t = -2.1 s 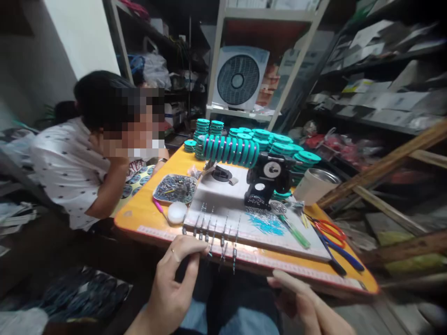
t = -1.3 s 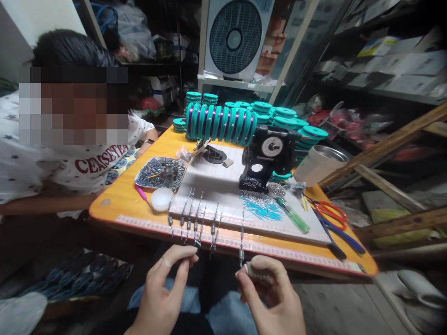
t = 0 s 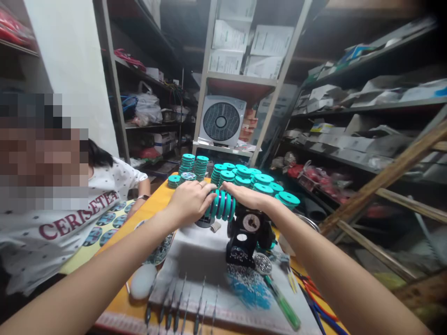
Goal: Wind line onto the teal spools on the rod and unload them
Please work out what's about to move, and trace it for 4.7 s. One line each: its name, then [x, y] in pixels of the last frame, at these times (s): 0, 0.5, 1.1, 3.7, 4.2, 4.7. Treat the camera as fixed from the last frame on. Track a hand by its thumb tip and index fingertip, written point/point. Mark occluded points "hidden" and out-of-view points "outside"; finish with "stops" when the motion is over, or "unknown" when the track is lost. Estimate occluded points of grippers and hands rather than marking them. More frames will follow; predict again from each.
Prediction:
left hand: [216, 195]/[216, 188] [216, 192]/[213, 190] [214, 195]/[215, 188] [216, 193]/[212, 192] [214, 191]/[210, 193] [217, 183]/[214, 188]
right hand: [222, 183]/[218, 190] [222, 182]/[215, 194] [225, 183]/[218, 187] [223, 264]/[216, 248] [229, 300]/[224, 296] [233, 299]/[224, 277]

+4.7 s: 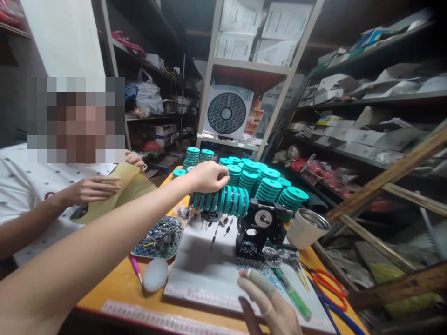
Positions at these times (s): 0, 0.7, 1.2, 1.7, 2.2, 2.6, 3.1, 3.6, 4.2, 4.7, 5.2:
row of teal spools on a rod: [219, 199] [218, 197] [207, 196] [206, 196] [206, 197] [215, 198] [216, 199] [216, 198] [221, 200] [219, 200] [216, 198]
right hand: [251, 295]/[243, 275] [220, 211]/[218, 209] [205, 185]/[202, 187] [205, 188]/[200, 186] [206, 181]/[199, 178] [219, 178]/[213, 178] [219, 178]/[213, 178] [219, 178]/[214, 179] [234, 167]/[226, 162] [246, 195]/[245, 190] [244, 186]/[239, 176]

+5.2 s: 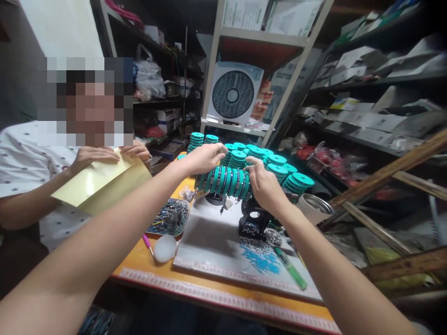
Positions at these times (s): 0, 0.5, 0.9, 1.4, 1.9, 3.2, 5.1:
left hand: [226, 156]/[231, 157] [238, 172]/[242, 169] [238, 168]/[239, 170] [238, 166]/[238, 171] [239, 167]/[238, 171] [232, 165]/[239, 170] [229, 164]/[239, 169]
right hand: [251, 169]/[247, 159] [264, 165]/[258, 159] [272, 251]/[267, 252] [252, 245]/[249, 246] [252, 244]/[249, 245] [250, 175]/[244, 175] unknown

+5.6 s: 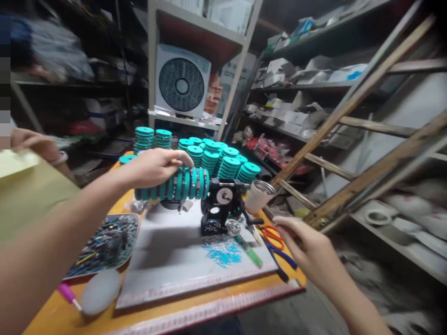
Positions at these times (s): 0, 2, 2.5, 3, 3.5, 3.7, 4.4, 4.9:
row of teal spools on a rod: [172, 184] [170, 186] [174, 186] [181, 185] stops
red-handled scissors: [270, 235] [86, 227] [94, 215] [101, 203] [108, 193] stops
left hand: [180, 165]/[189, 169] [175, 165]/[188, 168] [180, 162]/[194, 161] [193, 171]/[203, 169] stops
right hand: [281, 233]/[273, 224] [91, 248]/[73, 247] [216, 190]/[209, 167] [212, 225]/[205, 224] [205, 244]/[201, 248] [208, 241]/[201, 242] [213, 183]/[209, 181] [212, 184]/[207, 184]

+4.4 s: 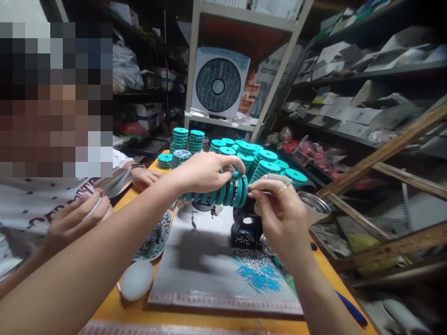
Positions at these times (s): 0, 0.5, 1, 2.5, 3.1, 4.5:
red-handled scissors: [151, 188] [151, 188] [151, 188] [151, 188] [296, 313] [320, 265]
left hand: [230, 172]/[244, 173] [231, 172]/[242, 172] [231, 172]/[243, 173] [230, 173]/[243, 173] [231, 173]/[242, 173] [210, 190]/[218, 169]
right hand: [256, 191]/[252, 189] [255, 192]/[249, 192] [254, 197]/[245, 194] [229, 255]/[225, 250] outside [260, 210]/[247, 190]

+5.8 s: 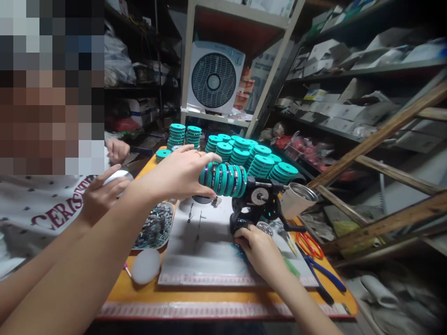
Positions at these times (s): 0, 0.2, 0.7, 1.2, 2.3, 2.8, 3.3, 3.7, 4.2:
left hand: [216, 198]/[221, 162] [222, 196]/[230, 160] [222, 195]/[232, 163] [222, 195]/[236, 160] [229, 187]/[237, 168] stops
right hand: [241, 238]/[236, 241] [245, 238]/[239, 241] [241, 239]/[237, 242] [247, 244]/[234, 242] [250, 187]/[248, 183] [240, 185]/[239, 182] [241, 188]/[237, 185] [242, 191]/[236, 187] [243, 194]/[237, 188]

